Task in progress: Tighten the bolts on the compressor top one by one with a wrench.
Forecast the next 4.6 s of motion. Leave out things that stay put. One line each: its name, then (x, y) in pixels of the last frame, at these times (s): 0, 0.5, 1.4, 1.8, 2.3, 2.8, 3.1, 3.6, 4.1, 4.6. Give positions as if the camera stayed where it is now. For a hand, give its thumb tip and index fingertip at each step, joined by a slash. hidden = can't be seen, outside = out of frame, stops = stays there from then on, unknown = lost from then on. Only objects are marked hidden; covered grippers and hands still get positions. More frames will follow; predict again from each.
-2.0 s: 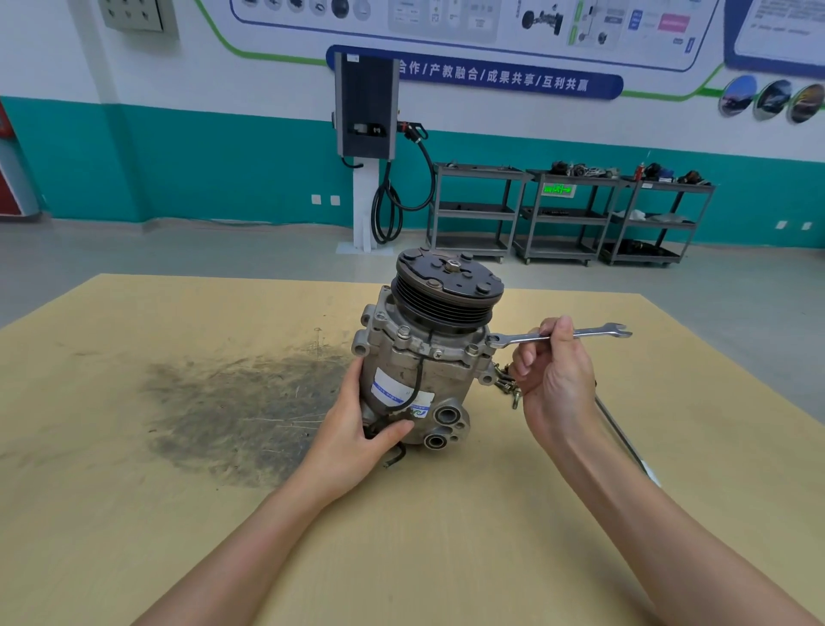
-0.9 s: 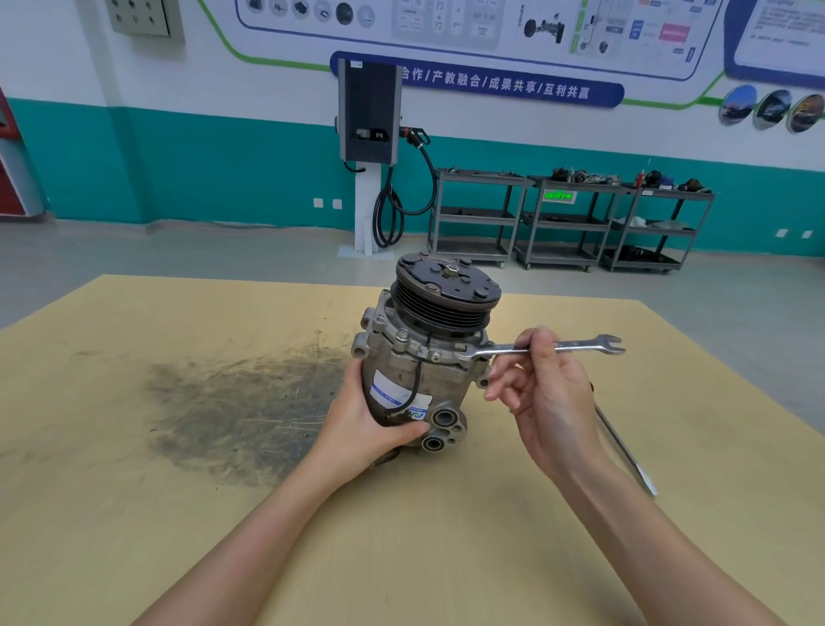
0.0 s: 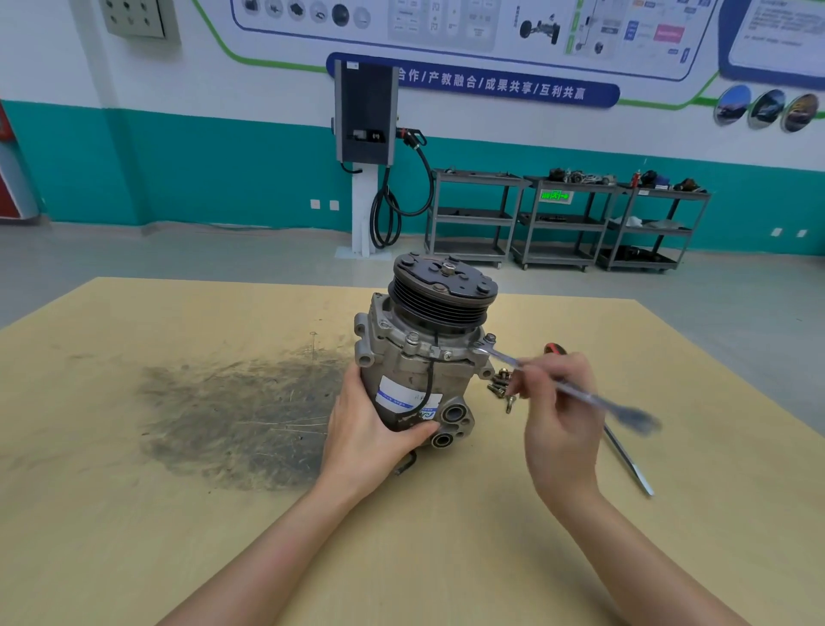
silver open-end wrench: (561, 386) (571, 325) (558, 381) (553, 327) (565, 339) (556, 317) (529, 322) (563, 345) (567, 324) (540, 329)
left hand: (441, 427)/(379, 366) (442, 427)/(380, 363) (442, 420)/(371, 356) (438, 413)/(364, 350) (443, 415)/(374, 353) stops
right hand: (531, 356)/(519, 370) (581, 307)/(550, 328) (539, 354)/(517, 367) (557, 311)/(527, 329) (561, 319)/(531, 339) (564, 300)/(535, 319) (531, 303)/(515, 321) (552, 323)/(522, 339) (571, 303)/(535, 324) (543, 308)/(518, 326)

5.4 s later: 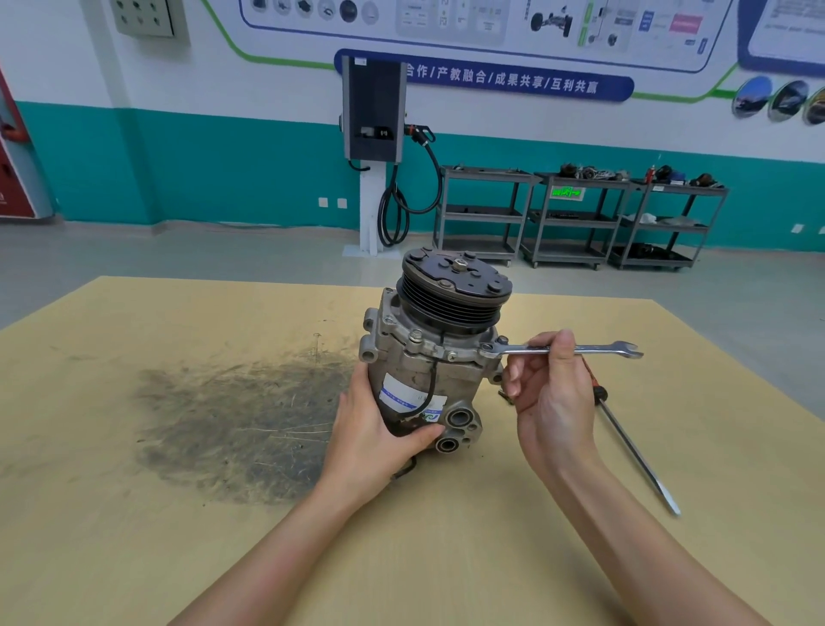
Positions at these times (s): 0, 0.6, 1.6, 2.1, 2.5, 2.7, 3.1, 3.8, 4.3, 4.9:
silver open-end wrench: (563, 350) (552, 340) (530, 330) (549, 297) (530, 303) (535, 302) (569, 310) (524, 303) (526, 307) (617, 293)
left hand: (447, 430)/(389, 361) (459, 433)/(376, 354) (392, 363)/(372, 338) (409, 368)/(324, 312) (423, 404)/(362, 333) (430, 425)/(359, 335) (434, 423)/(357, 334) (431, 423)/(361, 334) (430, 423)/(359, 338) (430, 423)/(359, 342)
right hand: (562, 330)/(528, 346) (562, 325)/(539, 335) (536, 306)/(517, 329) (563, 277)/(528, 294) (538, 276)/(510, 300) (545, 275)/(513, 299) (559, 279)/(526, 311) (529, 275)/(506, 300) (530, 277)/(507, 304) (610, 268)/(562, 294)

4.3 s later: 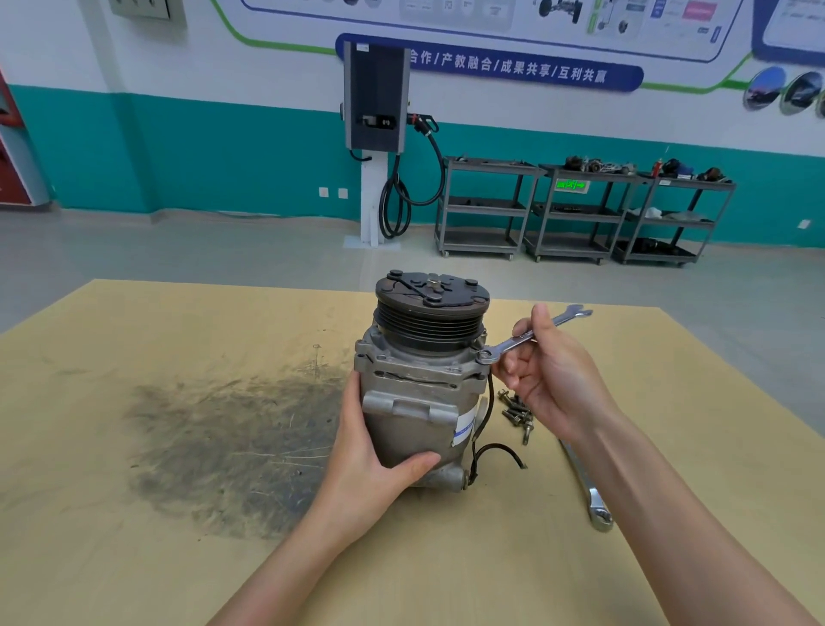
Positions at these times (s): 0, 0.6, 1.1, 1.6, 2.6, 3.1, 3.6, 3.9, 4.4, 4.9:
silver open-end wrench: (534, 334) (635, 338) (544, 323) (537, 331) (534, 334) (574, 349) (576, 326) (537, 337) (581, 348) (565, 322)
right hand: (539, 302)/(514, 331) (627, 310)/(575, 335) (555, 295)/(524, 324) (548, 300)/(521, 327) (540, 305)/(516, 331) (570, 324)/(537, 344) (587, 299)/(543, 326) (540, 309)/(516, 334) (585, 321)/(535, 346) (577, 298)/(529, 326)

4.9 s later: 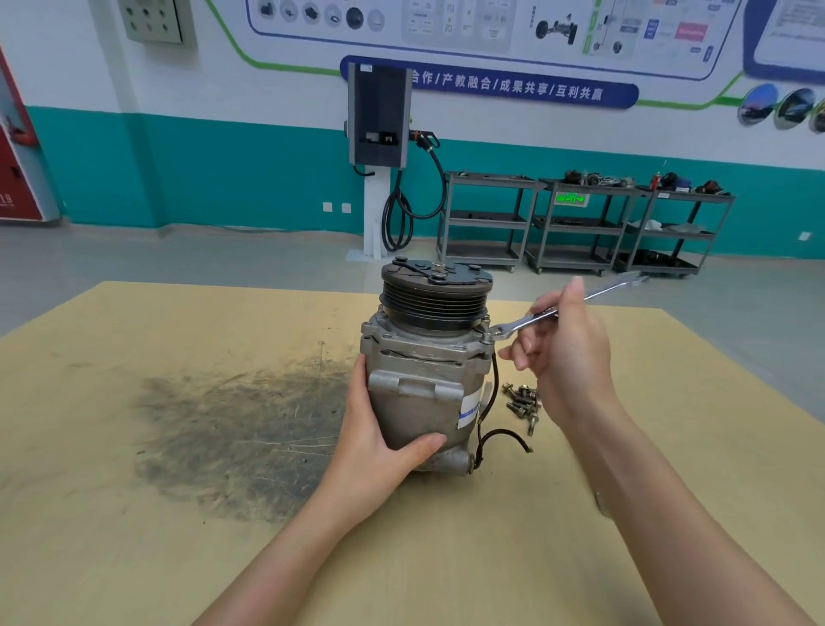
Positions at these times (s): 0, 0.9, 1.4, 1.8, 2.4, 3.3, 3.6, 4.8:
silver open-end wrench: (567, 305) (570, 324) (585, 293) (542, 315) (602, 311) (542, 317) stops
right hand: (578, 281)/(532, 309) (563, 298)/(522, 325) (580, 271)/(534, 302) (542, 288)/(513, 316) (588, 290)/(535, 314) (542, 293)/(513, 317) (548, 296)/(514, 323) (536, 297)/(513, 319)

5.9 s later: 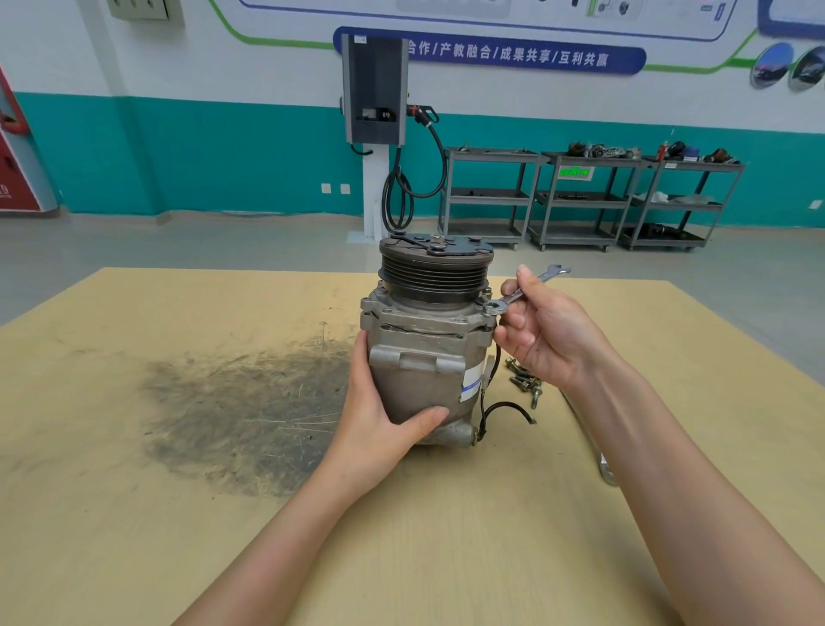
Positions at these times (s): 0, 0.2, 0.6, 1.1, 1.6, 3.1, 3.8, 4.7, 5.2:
silver open-end wrench: (527, 288) (528, 290) (573, 295) (591, 314) (571, 327) (540, 427) (534, 430) stops
right hand: (516, 267)/(503, 288) (514, 268)/(501, 290) (556, 278)/(516, 301) (527, 288)/(517, 311) (508, 293)/(503, 314) (517, 396)/(557, 422) (539, 350)/(548, 359) (458, 298)/(468, 301) (463, 280)/(457, 260)

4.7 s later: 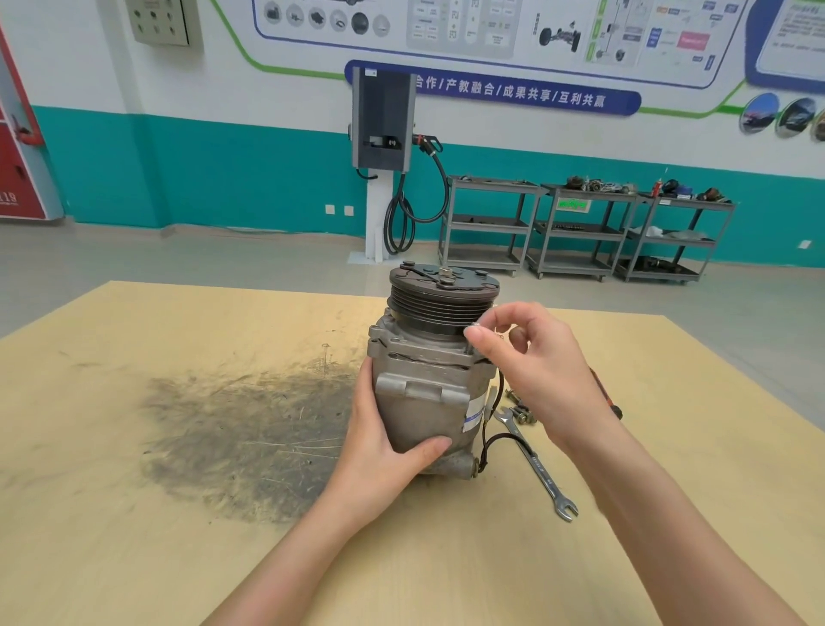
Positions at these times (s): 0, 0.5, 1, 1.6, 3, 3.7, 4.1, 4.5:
left hand: (453, 440)/(374, 346) (454, 440)/(374, 347) (452, 438)/(368, 361) (436, 440)/(369, 364) (437, 439)/(366, 361) (442, 440)/(376, 353) stops
right hand: (465, 329)/(474, 332) (471, 312)/(464, 291) (480, 287)/(450, 277) (471, 320)/(469, 330) (485, 309)/(463, 323) (470, 330)/(472, 335) (479, 322)/(459, 321) (465, 329)/(475, 329)

